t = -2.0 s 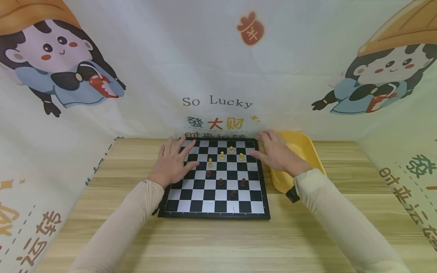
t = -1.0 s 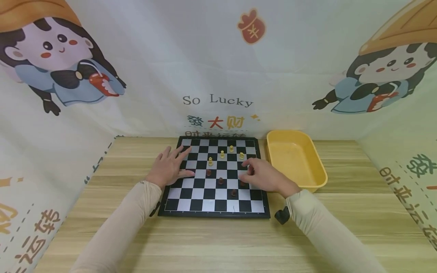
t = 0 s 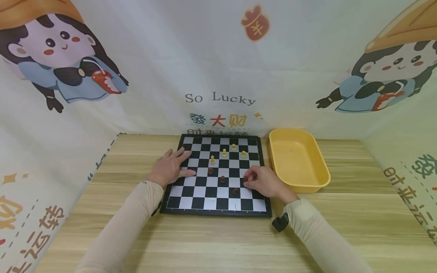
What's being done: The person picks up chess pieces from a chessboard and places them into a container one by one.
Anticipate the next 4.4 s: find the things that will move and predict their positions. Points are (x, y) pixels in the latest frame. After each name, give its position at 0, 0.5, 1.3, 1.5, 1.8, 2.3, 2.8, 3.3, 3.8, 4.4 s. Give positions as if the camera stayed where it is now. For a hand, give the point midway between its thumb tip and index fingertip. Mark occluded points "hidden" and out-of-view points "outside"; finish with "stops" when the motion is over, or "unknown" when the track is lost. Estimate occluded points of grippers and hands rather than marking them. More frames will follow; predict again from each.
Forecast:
dark brown chess pawn: (246, 180) (246, 179) (247, 171) (250, 164) (258, 153) (271, 139) (281, 130) (284, 130) (284, 136) (282, 140)
right hand: (238, 178) (238, 178) (239, 171) (243, 164) (249, 155) (262, 144) (271, 134) (274, 135) (273, 140) (272, 144)

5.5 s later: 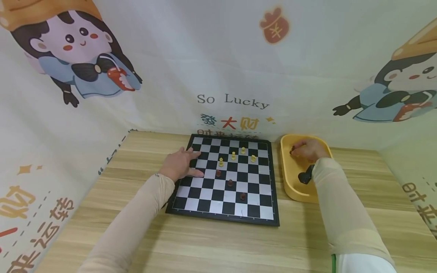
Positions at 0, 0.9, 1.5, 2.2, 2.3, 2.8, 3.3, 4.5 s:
right hand: (282, 151) (279, 143) (275, 140) (255, 147) (252, 149) (242, 165) (237, 180) (234, 191)

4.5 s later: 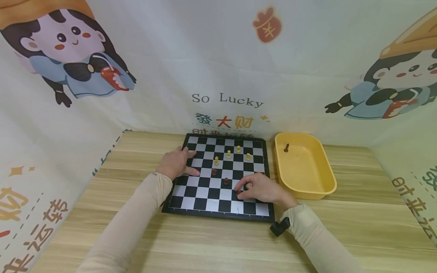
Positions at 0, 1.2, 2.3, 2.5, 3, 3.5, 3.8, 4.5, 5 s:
dark brown chess pawn: (238, 193) (240, 189) (253, 165) (257, 161) (275, 149) (287, 142) (289, 141) (293, 149) (291, 151)
right hand: (230, 190) (232, 187) (245, 166) (248, 162) (263, 150) (275, 144) (277, 142) (280, 148) (279, 150)

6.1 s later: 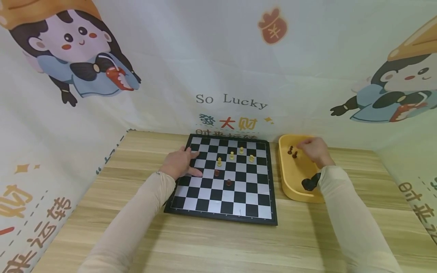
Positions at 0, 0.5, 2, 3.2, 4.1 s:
right hand: (286, 145) (275, 143) (236, 160) (222, 179) (221, 180)

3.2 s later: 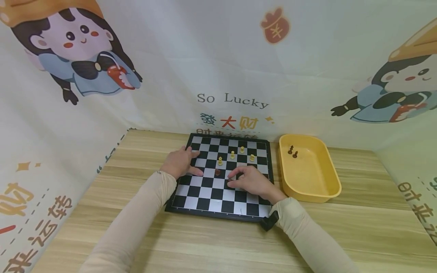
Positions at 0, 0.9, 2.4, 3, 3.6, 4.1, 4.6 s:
dark brown chess pawn: (229, 181) (229, 181) (246, 163) (266, 148) (281, 138) (290, 138) (289, 143)
right hand: (222, 178) (221, 179) (238, 163) (256, 149) (270, 140) (277, 139) (277, 145)

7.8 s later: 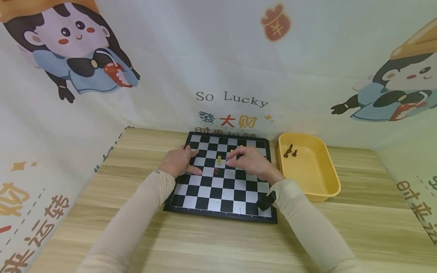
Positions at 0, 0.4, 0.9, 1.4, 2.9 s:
dark brown chess pawn: (216, 171) (216, 171) (217, 170) (217, 170) (221, 162)
right hand: (221, 159) (215, 164) (210, 168) (210, 169) (215, 161)

